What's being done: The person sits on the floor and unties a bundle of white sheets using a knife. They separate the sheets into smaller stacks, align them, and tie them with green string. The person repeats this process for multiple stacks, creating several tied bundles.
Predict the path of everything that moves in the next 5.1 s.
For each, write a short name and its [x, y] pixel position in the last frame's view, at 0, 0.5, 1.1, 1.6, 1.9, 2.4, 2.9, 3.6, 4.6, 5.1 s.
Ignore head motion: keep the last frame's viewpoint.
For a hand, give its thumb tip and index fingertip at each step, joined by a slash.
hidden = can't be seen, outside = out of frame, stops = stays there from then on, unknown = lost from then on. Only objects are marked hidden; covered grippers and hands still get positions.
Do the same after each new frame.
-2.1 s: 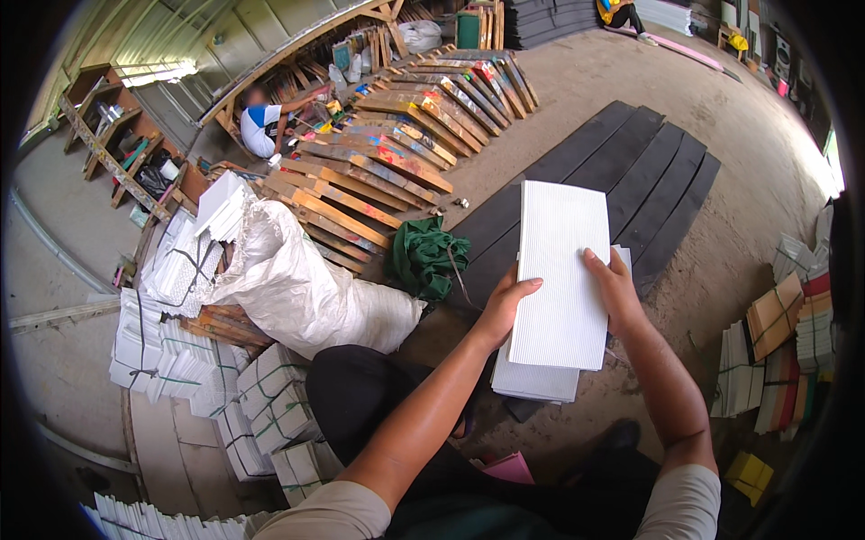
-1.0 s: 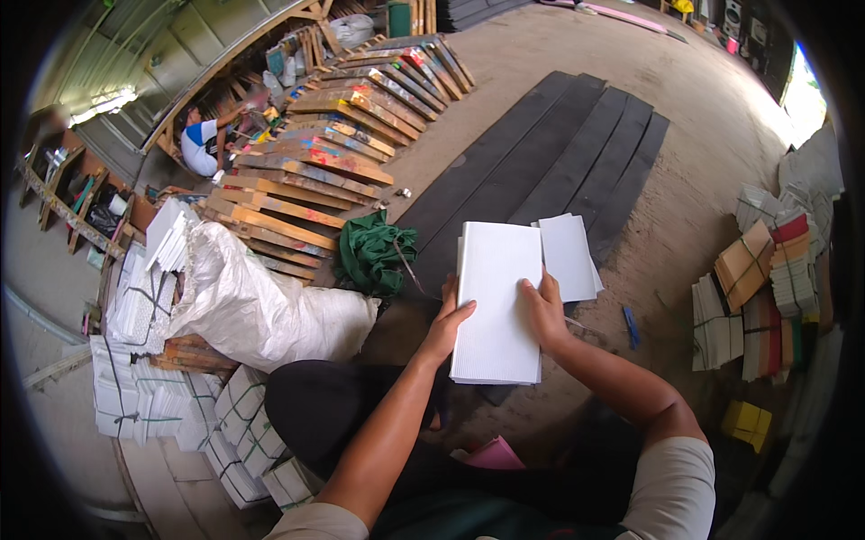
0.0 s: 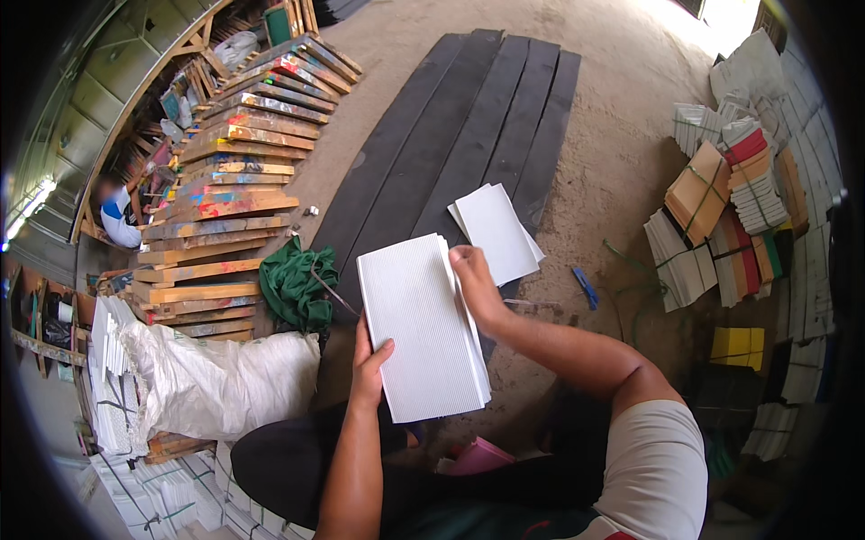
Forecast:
large stack of white sheets: [422, 328] [420, 325] [420, 330] [405, 459] [405, 459] [429, 365] [448, 346] [461, 312] [482, 288] [487, 294]
small stack of white sheets: [496, 234] [486, 233] [473, 221] [346, 255] [364, 322] [410, 339] [425, 334] hidden hidden hidden
left hand: [387, 344]/[369, 306] [375, 338]/[363, 305] [379, 327]/[370, 296] [340, 281]/[362, 256] [346, 306]/[353, 271] [359, 324]/[358, 295] [361, 318]/[359, 295] [352, 330]/[349, 305] [386, 248]/[376, 247] [377, 240]/[375, 248]
right hand: [443, 259]/[457, 252] [502, 273]/[531, 244] [504, 253]/[507, 241] [436, 272]/[417, 242] [401, 296]/[421, 222] [417, 301]/[443, 255] [426, 298]/[436, 265] [429, 263]/[422, 245] [419, 256]/[408, 251] [416, 246]/[406, 243]

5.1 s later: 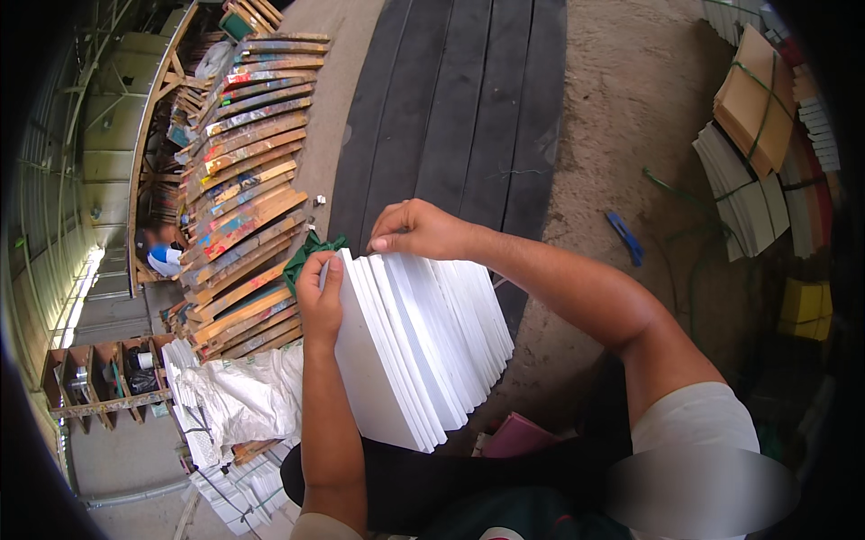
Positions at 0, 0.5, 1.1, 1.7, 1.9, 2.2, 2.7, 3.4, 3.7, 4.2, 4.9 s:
large stack of white sheets: [418, 343] [413, 347] [418, 344] [428, 343] [430, 344] [430, 342] [440, 338] stops
right hand: [379, 252]/[373, 246] [389, 256]/[383, 247] [390, 249]/[383, 244] [402, 239]/[389, 242] [406, 237]/[394, 240] [416, 234]/[407, 237] [407, 235]/[400, 244] [416, 232]/[414, 244] [416, 228]/[418, 243] [411, 225]/[416, 247] [403, 205]/[409, 237]

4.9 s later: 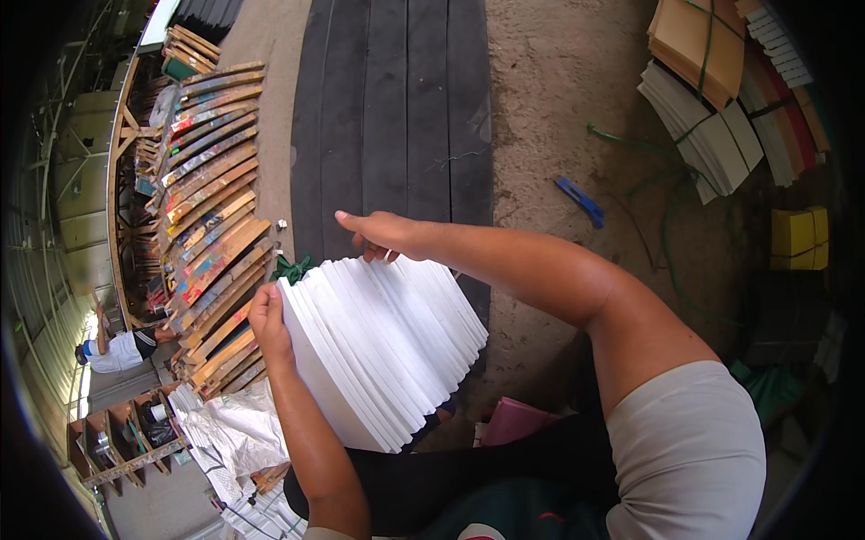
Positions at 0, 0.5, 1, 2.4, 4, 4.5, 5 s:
right hand: [341, 218]/[358, 247] [386, 245]/[367, 235] [398, 250]/[377, 251] [421, 247]/[400, 239] [436, 246]/[414, 240] [433, 251]/[413, 241] [437, 243]/[416, 236]

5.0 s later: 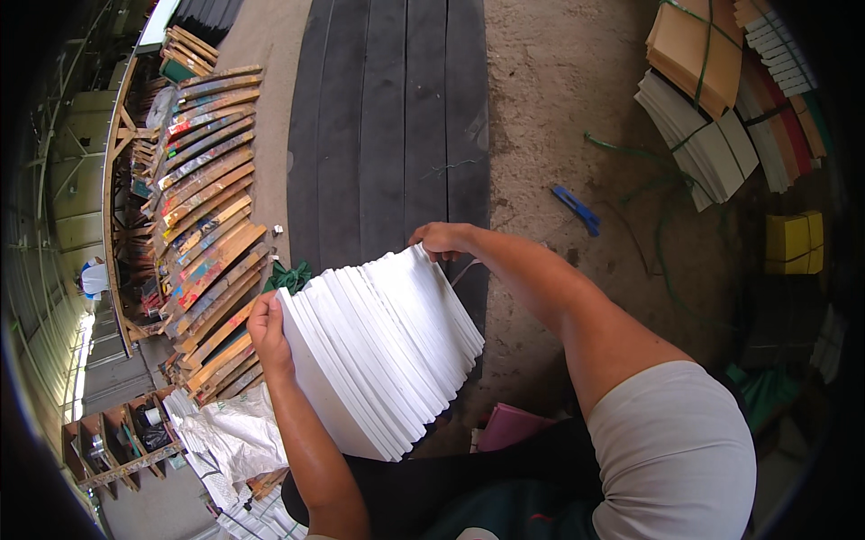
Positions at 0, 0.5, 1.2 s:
right hand: [433, 250]/[412, 243] [438, 256]/[415, 245] [448, 244]/[434, 238]

